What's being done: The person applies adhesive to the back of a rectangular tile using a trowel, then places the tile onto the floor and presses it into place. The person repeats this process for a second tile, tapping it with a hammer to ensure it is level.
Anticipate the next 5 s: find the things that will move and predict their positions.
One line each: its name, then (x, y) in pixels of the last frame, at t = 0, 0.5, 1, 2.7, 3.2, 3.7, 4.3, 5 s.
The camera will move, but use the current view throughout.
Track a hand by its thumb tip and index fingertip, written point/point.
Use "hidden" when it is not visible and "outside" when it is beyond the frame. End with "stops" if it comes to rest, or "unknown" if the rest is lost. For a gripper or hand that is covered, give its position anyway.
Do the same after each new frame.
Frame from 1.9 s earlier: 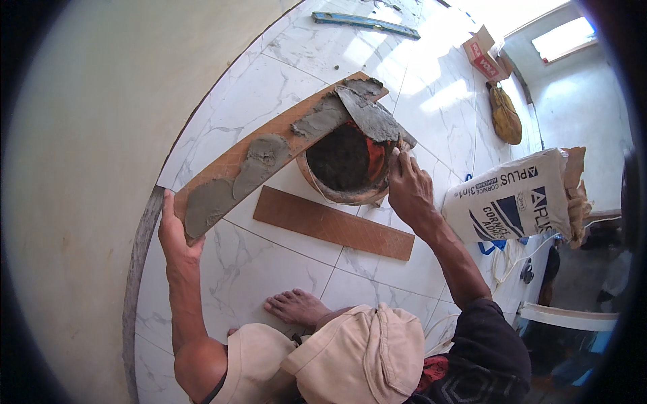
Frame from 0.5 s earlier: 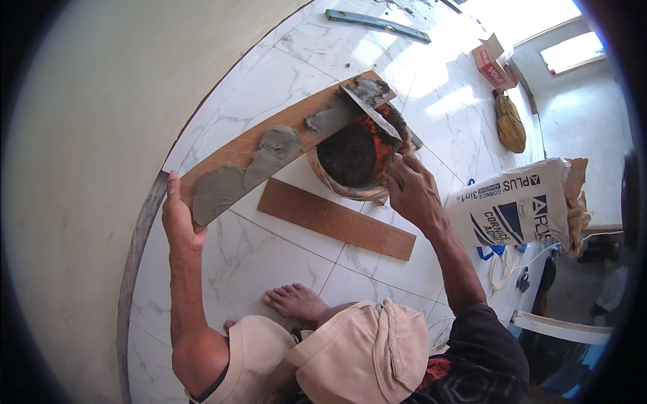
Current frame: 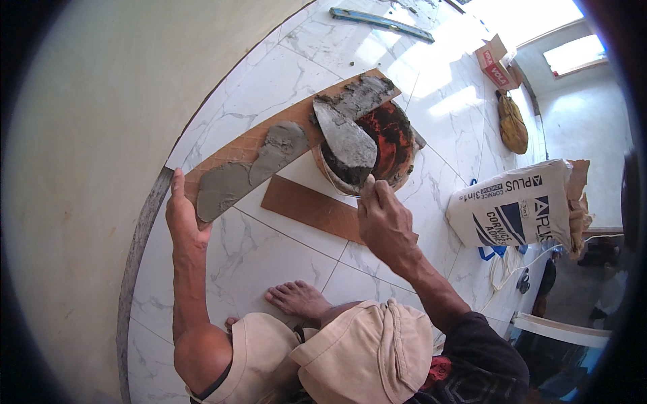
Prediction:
steel trowel with wooden handle: (356, 149) (366, 185) (350, 148) (382, 124) (396, 148) (375, 131) (382, 157) (404, 118)
left hand: (174, 169)/(191, 165) (175, 167)/(195, 165) (176, 165)/(193, 165) (188, 172)/(201, 174) (190, 176)/(204, 178) (180, 177)/(193, 172) (196, 175)/(207, 175) (193, 172)/(207, 174)
right hand: (363, 201)/(369, 179) (382, 241)/(382, 223) (365, 204)/(363, 182) (399, 171)/(398, 152) (436, 186)/(432, 172) (388, 154)/(388, 150) (388, 170)/(396, 165) (420, 159)/(423, 145)

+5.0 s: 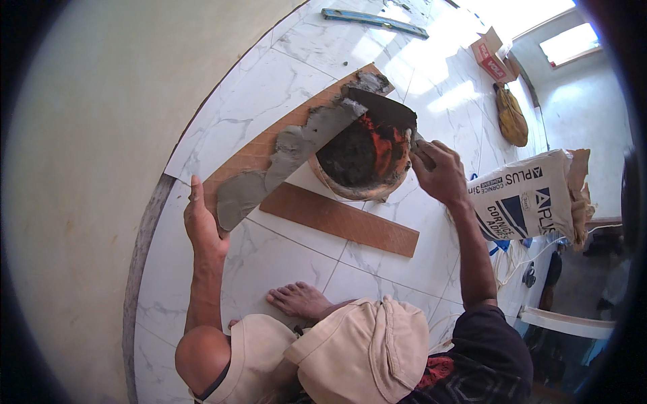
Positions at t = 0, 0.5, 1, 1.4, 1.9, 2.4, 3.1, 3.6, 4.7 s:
long rectangular tile (white marble face, brown back): (293, 139) (292, 140) (293, 142) (291, 139) (285, 144) (293, 137) (249, 215) (176, 264) (152, 256)
steel trowel with wooden handle: (396, 115) (379, 127) (378, 133) (318, 183) (388, 193) (379, 154) stops
left hand: (190, 178)/(206, 179) (193, 176)/(209, 176) (195, 174)/(213, 175) (197, 173)/(216, 174) (196, 172)/(215, 173) (194, 174)/(210, 175) (163, 281)/(167, 267) (153, 341)/(152, 334) (133, 344)/(141, 331)
right hand: (416, 156)/(418, 142) (396, 174)/(399, 156) (394, 186)/(396, 166) (348, 220)/(345, 201) (405, 239)/(405, 229) (407, 99)/(407, 102) (387, 103)/(377, 93) (203, 180)/(203, 180) (180, 174)/(183, 179)

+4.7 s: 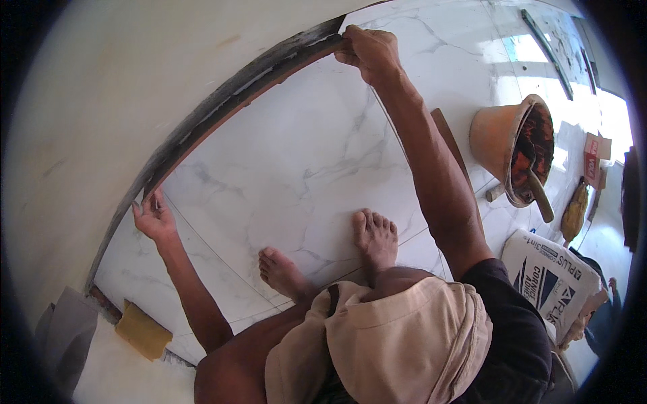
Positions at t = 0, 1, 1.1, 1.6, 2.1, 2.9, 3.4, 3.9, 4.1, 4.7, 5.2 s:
long rectangular tile (white marble face, brown back): (231, 101) (233, 94) (232, 93) (232, 85) (227, 84) (225, 80) (227, 80) (228, 80) (228, 80) (229, 79) (232, 88)
left hand: (131, 200)/(149, 186) (164, 170)/(156, 174) (164, 168)/(156, 174) (158, 162)/(152, 175) (157, 162)/(139, 183) (156, 163)/(139, 184) (156, 163)/(141, 183) (157, 161)/(141, 182) (156, 161)/(141, 184) (158, 160)/(142, 183) (162, 160)/(146, 179)
right hand: (345, 31)/(341, 38) (331, 51)/(336, 40) (329, 49)/(336, 41) (322, 48)/(336, 34) (323, 47)/(334, 32) (322, 43)/(334, 32) (324, 40)/(333, 31) (326, 41)/(337, 31) (324, 42)/(335, 32) (326, 41)/(338, 30) (331, 42)/(342, 31)

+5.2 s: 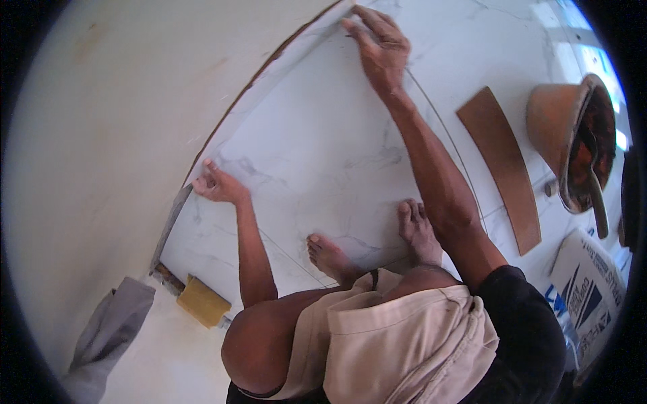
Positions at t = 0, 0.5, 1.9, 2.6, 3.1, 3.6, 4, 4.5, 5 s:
left hand: (209, 160)/(198, 176) (219, 146)/(193, 175) (214, 145)/(191, 187) (213, 145)/(189, 187) (214, 145)/(189, 186) (214, 145)/(189, 185) (212, 145)/(187, 188) (215, 144)/(192, 187) (219, 142)/(197, 181)
right hand: (344, 25)/(355, 10) (344, 27)/(357, 11) (365, 33)/(379, 12) (327, 41)/(352, 20) (326, 43)/(352, 15) (332, 39)/(353, 18) (316, 39)/(349, 17) (319, 35)/(351, 17) (327, 32)/(360, 16)

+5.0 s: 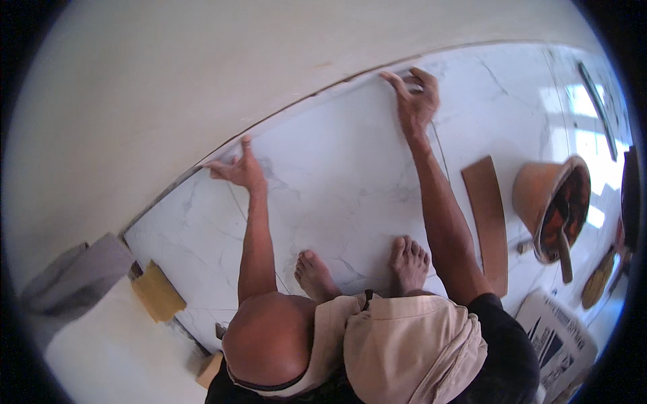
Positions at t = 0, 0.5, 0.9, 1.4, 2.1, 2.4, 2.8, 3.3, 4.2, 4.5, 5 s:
long rectangular tile (white marble face, brown back): (305, 103) (300, 111) (305, 107) (308, 107) (309, 105) (298, 105) (296, 92) (299, 96) (309, 101) (304, 104) (304, 107)
wooden-handled hatchet hammer: (525, 246) (525, 246) (525, 246) (525, 246) (525, 246) (525, 246) (525, 246) (525, 246) (530, 251) (533, 253) (527, 278)
left hand: (247, 135)/(205, 165) (261, 131)/(213, 159) (289, 117)/(226, 148) (293, 115)/(228, 146) (286, 118)/(229, 147) (280, 115)/(228, 141) (281, 107)/(225, 131) (273, 118)/(220, 150) (284, 124)/(221, 151) (288, 122)/(223, 153) (297, 115)/(227, 150)
right hand: (385, 76)/(413, 73) (392, 76)/(416, 70) (397, 70)/(421, 68) (402, 69)/(420, 67) (405, 92)/(419, 84) (418, 162)/(422, 151) (513, 250)/(513, 248) (545, 250)/(543, 250) (438, 248)/(437, 250) (437, 248)/(440, 249) (443, 243)/(449, 241)

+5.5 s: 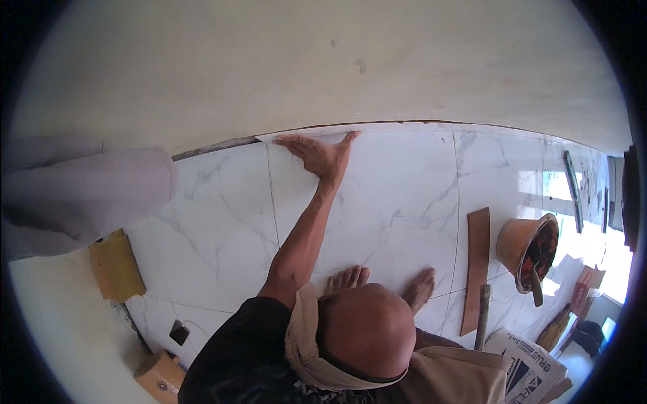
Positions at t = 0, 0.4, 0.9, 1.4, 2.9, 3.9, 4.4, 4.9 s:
long rectangular tile (white marble face, brown back): (364, 128) (358, 126) (363, 125) (363, 125) (356, 128) (354, 128) (358, 126) (350, 126)
wooden-handled hatchet hammer: (483, 318) (437, 243) (422, 205) (423, 198) (394, 202) (381, 199) (389, 199) (382, 202)
left hand: (356, 133)/(280, 135) (348, 133)/(273, 137) (346, 133)/(270, 137) (345, 132)/(270, 137) (341, 133)/(278, 133) (329, 133)/(274, 136) (329, 132)/(272, 136) (312, 134)/(257, 140)
right hand: (411, 272)/(418, 269) (449, 281)/(452, 272) (428, 237)/(429, 234) (429, 231)/(427, 228) (409, 233)/(410, 235) (393, 235)/(397, 238) (398, 236)/(401, 239) (392, 238)/(394, 242)

